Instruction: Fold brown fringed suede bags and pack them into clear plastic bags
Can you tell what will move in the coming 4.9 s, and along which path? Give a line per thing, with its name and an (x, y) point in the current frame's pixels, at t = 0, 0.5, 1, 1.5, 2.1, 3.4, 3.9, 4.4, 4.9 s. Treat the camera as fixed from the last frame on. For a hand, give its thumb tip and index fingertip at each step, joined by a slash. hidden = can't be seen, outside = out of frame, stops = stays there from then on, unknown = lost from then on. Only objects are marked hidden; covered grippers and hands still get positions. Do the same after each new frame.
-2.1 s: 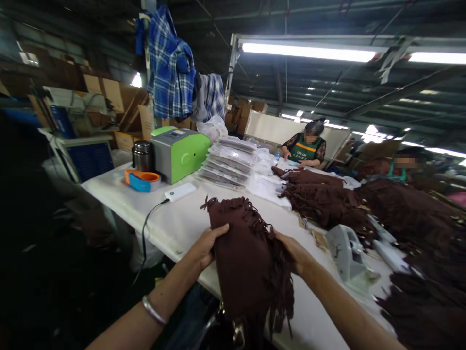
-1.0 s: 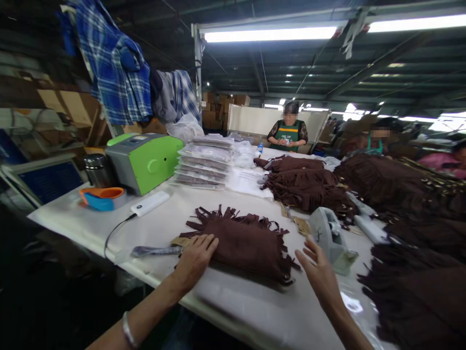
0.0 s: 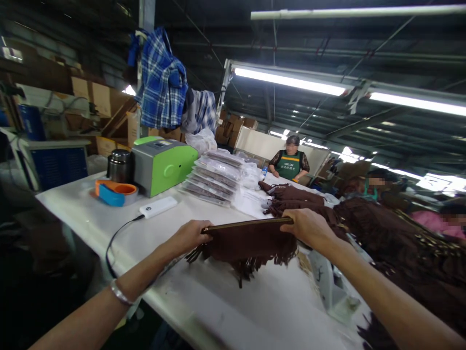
brown fringed suede bag: (248, 240) (255, 216) (248, 262) (247, 271) (247, 275) (233, 252) (227, 250) (233, 251) (242, 263)
left hand: (209, 235)/(214, 232) (216, 209)/(225, 208) (198, 257)/(203, 260) (193, 249)/(198, 245) (194, 244)/(193, 246) (207, 289)/(210, 286) (201, 266)/(211, 282) (205, 271)/(207, 275) (192, 267)/(191, 255)
right hand: (285, 226)/(287, 225) (291, 225)/(288, 222) (301, 297)/(285, 289) (272, 276)/(271, 251) (225, 268)/(228, 248) (229, 263)/(217, 255) (237, 255)/(228, 244) (239, 260)/(229, 248) (232, 277)/(220, 263)

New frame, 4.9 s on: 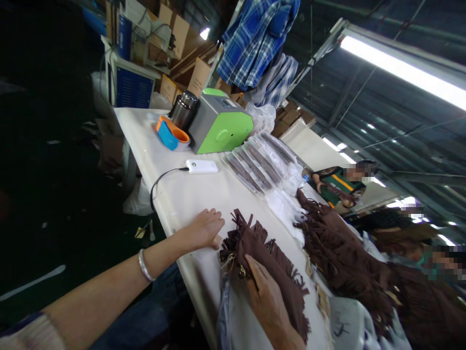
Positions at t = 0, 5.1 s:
left hand: (216, 243)/(219, 232) (243, 248)/(235, 251)
right hand: (253, 279)/(245, 257) (305, 322)/(297, 311)

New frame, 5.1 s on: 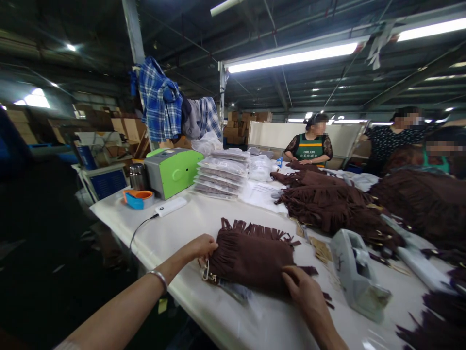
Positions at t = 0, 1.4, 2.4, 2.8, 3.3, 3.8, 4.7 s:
brown fringed suede bag: (253, 261) (243, 251) stops
left hand: (220, 248)/(214, 254) (220, 244)/(221, 244) (179, 248)/(196, 239) (201, 240)/(204, 242) (223, 228)/(229, 226) (228, 239)/(223, 224) (224, 222)/(226, 223)
right hand: (286, 275)/(283, 271) (259, 269)/(259, 268) (251, 271)/(244, 257) (248, 272)/(244, 257) (248, 271)/(244, 257) (263, 259)/(267, 248) (262, 259)/(266, 249)

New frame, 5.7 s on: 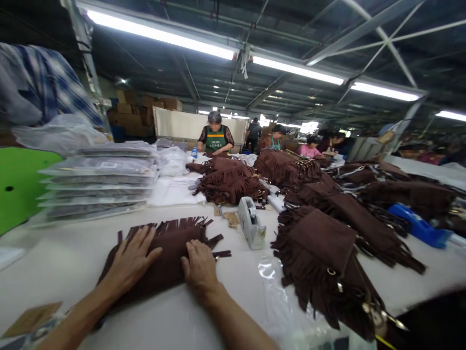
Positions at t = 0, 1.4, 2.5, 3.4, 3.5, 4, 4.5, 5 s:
brown fringed suede bag: (160, 261) (140, 264) (148, 265) (154, 268) (149, 269) (143, 274) (152, 271) (167, 286)
right hand: (183, 260)/(184, 242) (211, 263)/(210, 263) (208, 232)/(192, 236) (199, 230)/(192, 231) (183, 239)/(186, 231) (148, 282)/(146, 262) (204, 269)/(203, 262) (220, 284)/(223, 263)

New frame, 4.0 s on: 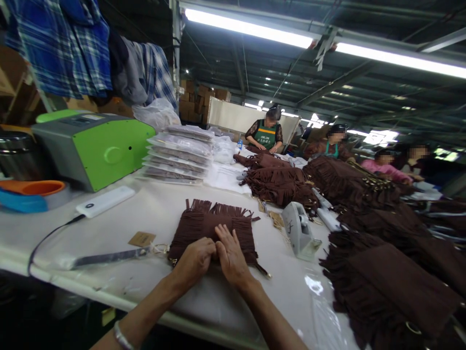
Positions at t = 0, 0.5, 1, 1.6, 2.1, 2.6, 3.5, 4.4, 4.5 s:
brown fringed suede bag: (213, 238) (214, 238) (226, 255) (228, 253) (222, 252) (219, 255) (221, 252) stops
left hand: (210, 252)/(217, 261) (176, 230)/(178, 218) (193, 243)/(193, 224) (222, 262)/(220, 234) (256, 254)/(258, 231) (261, 261)/(253, 232) (192, 221)/(196, 211) (244, 219)/(243, 223) (248, 222)/(244, 224)
right hand: (217, 245)/(214, 229) (257, 255)/(255, 249) (271, 274)/(272, 257) (227, 284)/(240, 248) (272, 226)/(269, 224) (267, 224)/(267, 227) (263, 221)/(259, 217) (248, 235)/(250, 219) (249, 233)/(251, 217)

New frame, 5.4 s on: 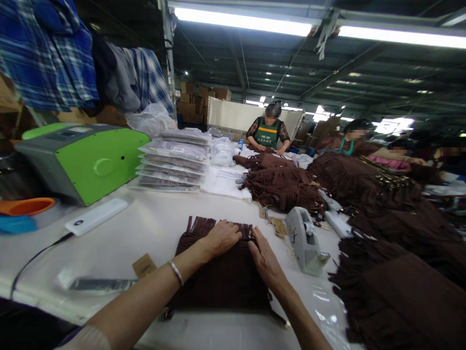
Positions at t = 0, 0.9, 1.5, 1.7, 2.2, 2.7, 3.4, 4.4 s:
brown fringed suede bag: (221, 272) (214, 269) (216, 259) (212, 267) (213, 266) (216, 268) (212, 272) (218, 280)
left hand: (238, 238)/(237, 240) (198, 213)/(194, 212) (215, 226)/(216, 227) (210, 245)/(209, 246) (198, 231)/(204, 219) (181, 312)/(199, 271) (173, 256)/(181, 241) (193, 250)/(205, 252)
right hand: (249, 243)/(250, 229) (245, 215)/(252, 221) (223, 226)/(227, 229) (224, 250)/(230, 251) (226, 224)/(217, 219) (219, 229)/(217, 231) (210, 283)/(208, 287) (224, 227)/(217, 228)

